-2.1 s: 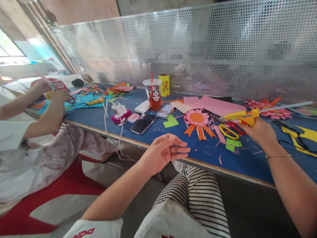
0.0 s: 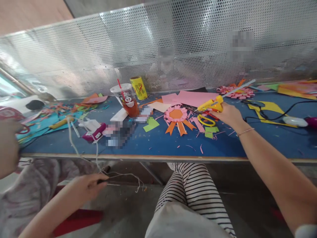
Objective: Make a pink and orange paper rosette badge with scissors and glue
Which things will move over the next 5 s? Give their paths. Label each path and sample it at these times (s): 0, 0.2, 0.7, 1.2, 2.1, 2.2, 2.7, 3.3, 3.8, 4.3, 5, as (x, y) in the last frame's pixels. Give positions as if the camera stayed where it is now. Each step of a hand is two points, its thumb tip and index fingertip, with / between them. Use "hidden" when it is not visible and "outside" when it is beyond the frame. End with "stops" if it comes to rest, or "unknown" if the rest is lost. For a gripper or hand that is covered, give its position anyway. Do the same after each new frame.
left hand: (107, 184)/(111, 180) (130, 156)/(131, 153) (174, 130)/(178, 132) (175, 130)/(181, 130) stops
right hand: (211, 112)/(218, 107) (211, 112)/(218, 107) (207, 113)/(213, 107) (206, 114)/(212, 107) (206, 115)/(212, 108) stops

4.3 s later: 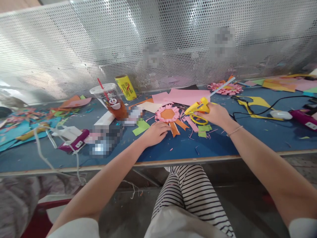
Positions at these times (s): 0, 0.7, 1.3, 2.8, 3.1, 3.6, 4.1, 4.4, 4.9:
yellow hot glue gun: (200, 106) (200, 107) (200, 107) (183, 113) (183, 114) (183, 114) (184, 113) (185, 113) (187, 112)
left hand: (167, 133)/(173, 132) (165, 132)/(172, 131) (164, 129)/(170, 126) (165, 128)/(166, 126) (166, 128)/(168, 128) (166, 128)/(169, 128) (166, 129)/(168, 127) (165, 129)/(169, 125) (165, 129)/(170, 125)
right hand: (198, 114)/(204, 107) (198, 114)/(204, 108) (198, 114)/(204, 106) (186, 120)/(190, 113) (187, 120)/(190, 112) (188, 120)/(190, 114) (186, 119)/(191, 113) (187, 119)/(192, 113) (188, 118)/(193, 111)

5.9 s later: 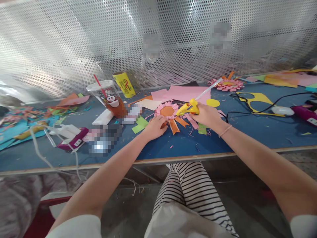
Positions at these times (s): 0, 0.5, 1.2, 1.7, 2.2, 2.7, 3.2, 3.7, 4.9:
yellow hot glue gun: (190, 108) (189, 108) (190, 110) (191, 109) (235, 85) (255, 98) stops
pink and orange paper rosette: (167, 112) (167, 112) (167, 112) (167, 112) (167, 112) (167, 112) (166, 105) (181, 87) (172, 101)
left hand: (166, 126)/(169, 123) (168, 130)/(172, 129) (169, 134)/(173, 133) (169, 133)/(174, 133) (166, 126)/(171, 124) (161, 112)/(157, 110) (159, 105)/(150, 95) (154, 101)/(151, 105) (171, 113)/(168, 108)
right hand: (190, 114)/(196, 106) (190, 115)/(196, 107) (190, 117)/(195, 108) (192, 115)/(197, 106) (237, 93)/(239, 89) (189, 106)/(189, 105) (177, 106)/(179, 97) (192, 90)/(195, 87) (186, 93)/(186, 90)

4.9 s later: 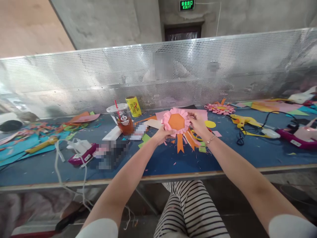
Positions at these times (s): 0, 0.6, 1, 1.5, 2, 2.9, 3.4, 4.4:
pink and orange paper rosette: (176, 122) (154, 112) (153, 111) (150, 111) (146, 110) (151, 110) stops
scissors with yellow and red handles: (197, 136) (195, 135) (198, 136) (198, 130) (195, 128) (192, 132) (189, 129) (188, 130)
left hand: (176, 132)/(173, 128) (159, 120)/(157, 120) (157, 119)/(156, 119) (155, 119)/(154, 119) (152, 119)/(150, 120) (157, 121)/(153, 122) stops
right hand: (188, 116)/(188, 113) (190, 134)/(191, 131) (194, 135)/(197, 130) (193, 129)/(197, 130) (190, 129)/(193, 124) (186, 133)/(188, 129) stops

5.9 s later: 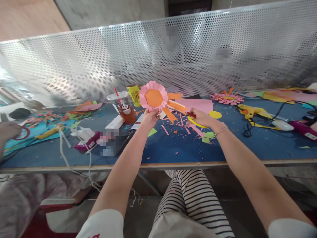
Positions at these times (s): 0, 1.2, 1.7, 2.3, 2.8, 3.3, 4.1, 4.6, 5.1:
right hand: (187, 122)/(192, 117) (185, 122)/(192, 118) (188, 121)/(191, 122) (187, 120)/(188, 121) (186, 121)/(189, 120) (188, 120)/(190, 123) (188, 122)/(189, 125) (187, 121)/(190, 121) unknown

